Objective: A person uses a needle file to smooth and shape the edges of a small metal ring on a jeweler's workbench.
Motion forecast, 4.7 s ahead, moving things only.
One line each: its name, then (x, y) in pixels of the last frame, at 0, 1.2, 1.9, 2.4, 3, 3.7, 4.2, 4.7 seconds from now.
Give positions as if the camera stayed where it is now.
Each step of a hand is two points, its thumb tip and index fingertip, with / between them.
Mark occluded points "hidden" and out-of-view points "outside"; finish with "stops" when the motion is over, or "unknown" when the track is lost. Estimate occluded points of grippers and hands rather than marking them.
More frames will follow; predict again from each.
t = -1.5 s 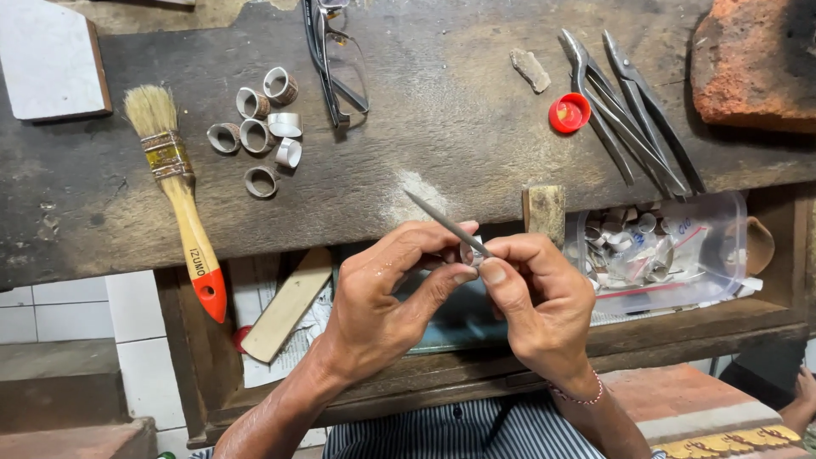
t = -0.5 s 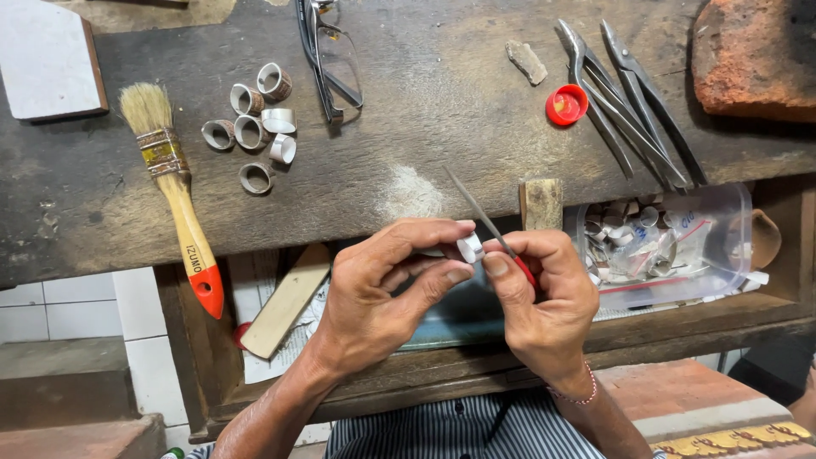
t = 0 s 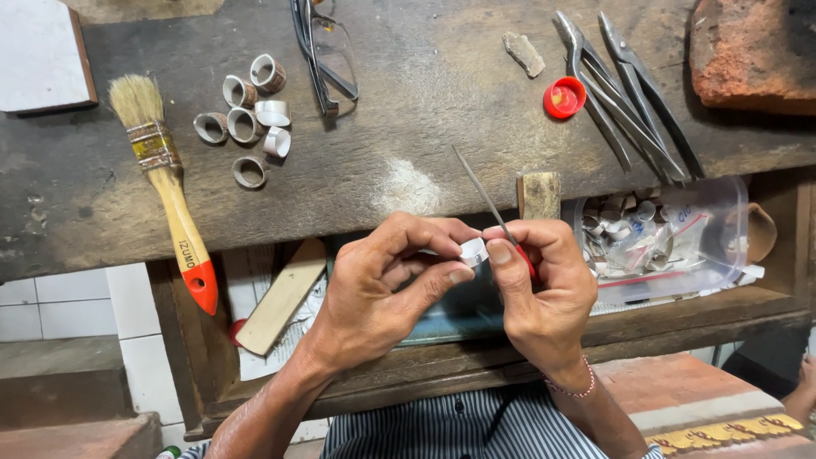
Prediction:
small silver ring: (473, 252) (444, 230) (426, 221) (419, 212) (415, 211) (403, 207) (415, 215) (407, 213)
red-handled needle file: (496, 214) (500, 215) (462, 213) stops
left hand: (461, 271)/(452, 257) (446, 258)/(441, 215) (435, 247)/(421, 204) (428, 242)/(413, 196) (421, 240)/(410, 196) (407, 224)/(391, 176) (421, 238)/(415, 204) (416, 232)/(405, 189)
right hand: (499, 243)/(501, 236) (508, 255)/(502, 233) (478, 253)/(473, 222) (477, 254)/(469, 222) (471, 253)/(470, 220) stops

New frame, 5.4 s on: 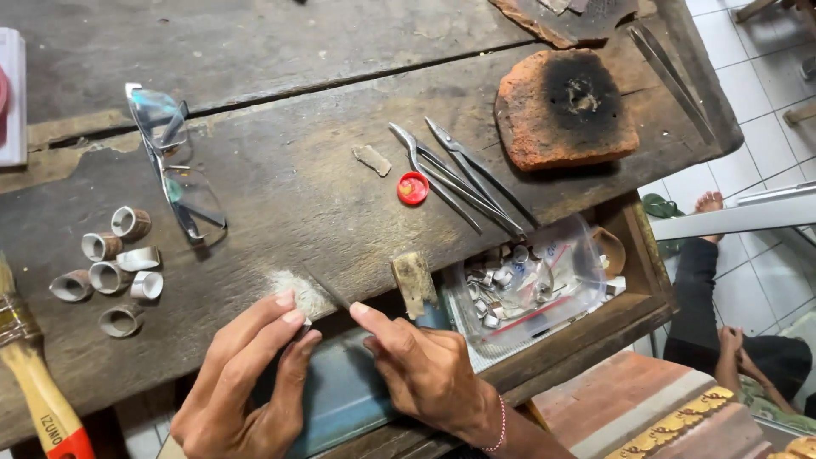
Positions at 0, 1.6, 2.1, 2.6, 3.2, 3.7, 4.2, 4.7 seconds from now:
small silver ring: (306, 324) (276, 306) (273, 305) (280, 304) (282, 305) (277, 307) stops
left hand: (310, 334)/(297, 319) (283, 313)/(265, 301) (252, 330)/(253, 296) (286, 308)/(274, 292) (293, 315)/(269, 290) (288, 320)/(262, 291) (279, 321)/(259, 289) (281, 321)/(253, 287)

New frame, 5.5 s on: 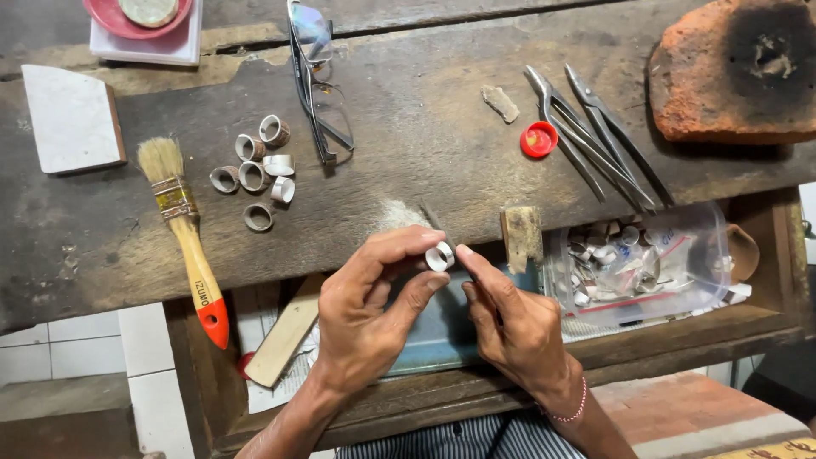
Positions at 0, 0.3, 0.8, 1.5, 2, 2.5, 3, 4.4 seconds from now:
small silver ring: (439, 256) (428, 249) (425, 248) (418, 253) (413, 249) (410, 245) (408, 245) (404, 241)
left hand: (440, 277)/(433, 242) (430, 276)/(415, 234) (423, 274)/(412, 231) (411, 266)/(408, 233) (410, 267)/(408, 235) (413, 269)/(405, 232) (412, 267)/(403, 230) (412, 269)/(398, 226)

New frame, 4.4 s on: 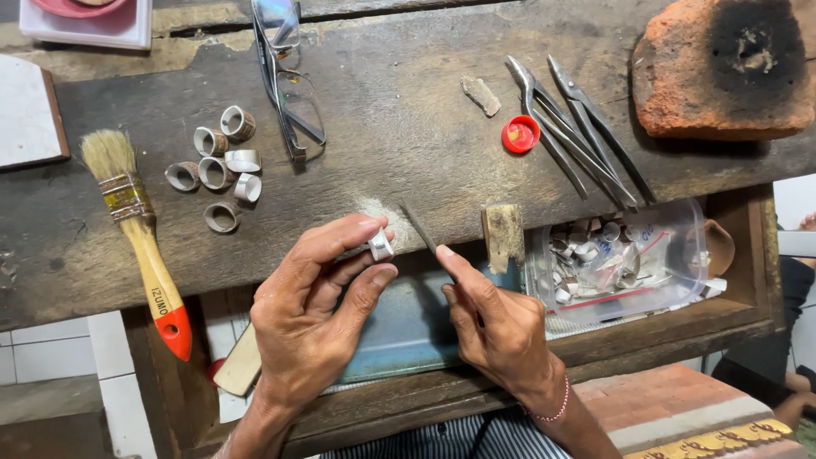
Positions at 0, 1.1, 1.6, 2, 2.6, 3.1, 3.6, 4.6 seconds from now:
small silver ring: (380, 245) (363, 248) (365, 253) (355, 255) (360, 255) (368, 249) (375, 255) (371, 247)
left hand: (388, 274)/(373, 229) (372, 269)/(348, 244) (373, 268)/(361, 237) (374, 271)/(353, 240) (387, 275)/(360, 268) (380, 270)/(368, 263) (389, 276)/(373, 270) (380, 260)/(365, 248)

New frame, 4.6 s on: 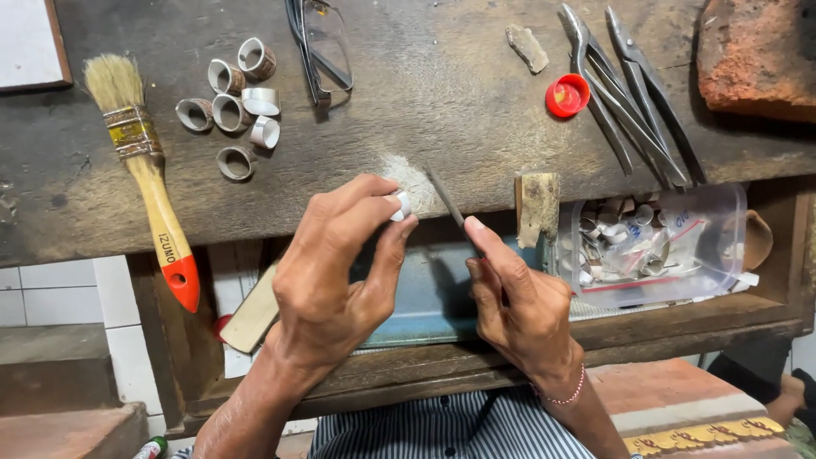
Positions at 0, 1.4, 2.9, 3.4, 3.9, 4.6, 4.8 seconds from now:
small silver ring: (400, 205) (396, 194) (394, 193) (389, 192) stops
red-handled needle file: (463, 223) (458, 220) (453, 219) (413, 171) (407, 233) (410, 240) (403, 241)
left hand: (408, 221)/(395, 205) (398, 205)/(395, 175) (395, 206)/(389, 174) (390, 207)/(384, 177) (389, 206)/(385, 173) (395, 211)/(382, 173) (390, 215)/(382, 177)
right hand: (476, 264)/(479, 232) (472, 263)/(474, 230) (469, 264)/(463, 228) (427, 210)/(428, 165) (457, 220)/(444, 169) (389, 290)/(421, 274) (396, 280)/(399, 278)

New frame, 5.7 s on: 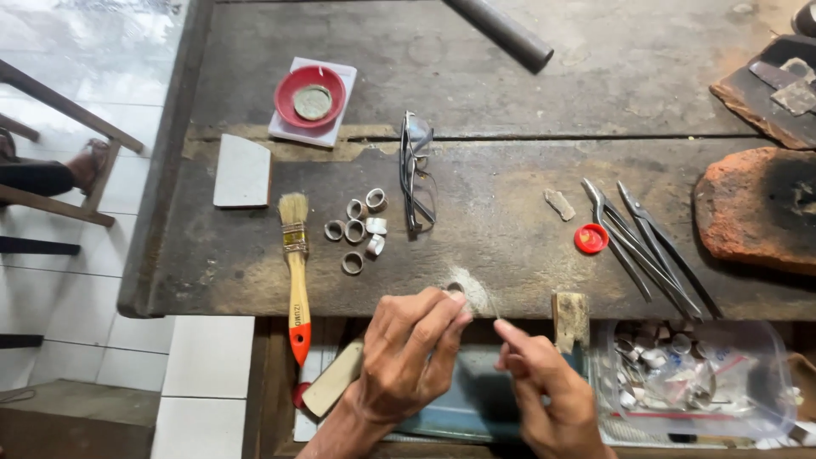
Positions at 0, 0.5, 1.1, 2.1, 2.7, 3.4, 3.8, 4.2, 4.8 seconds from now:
red-handled needle file: (498, 321) (494, 307) (488, 286) (492, 252) (492, 252) (492, 252) (496, 249) (505, 253) (516, 302)
left hand: (463, 314)/(458, 296) (453, 304)/(454, 293) (454, 299)/(450, 283) (450, 292)/(445, 278) (454, 298)/(449, 284) (459, 295)/(451, 271) stops
right hand: (519, 365)/(511, 322) (716, 381)/(663, 345) (520, 312)/(493, 282) unknown

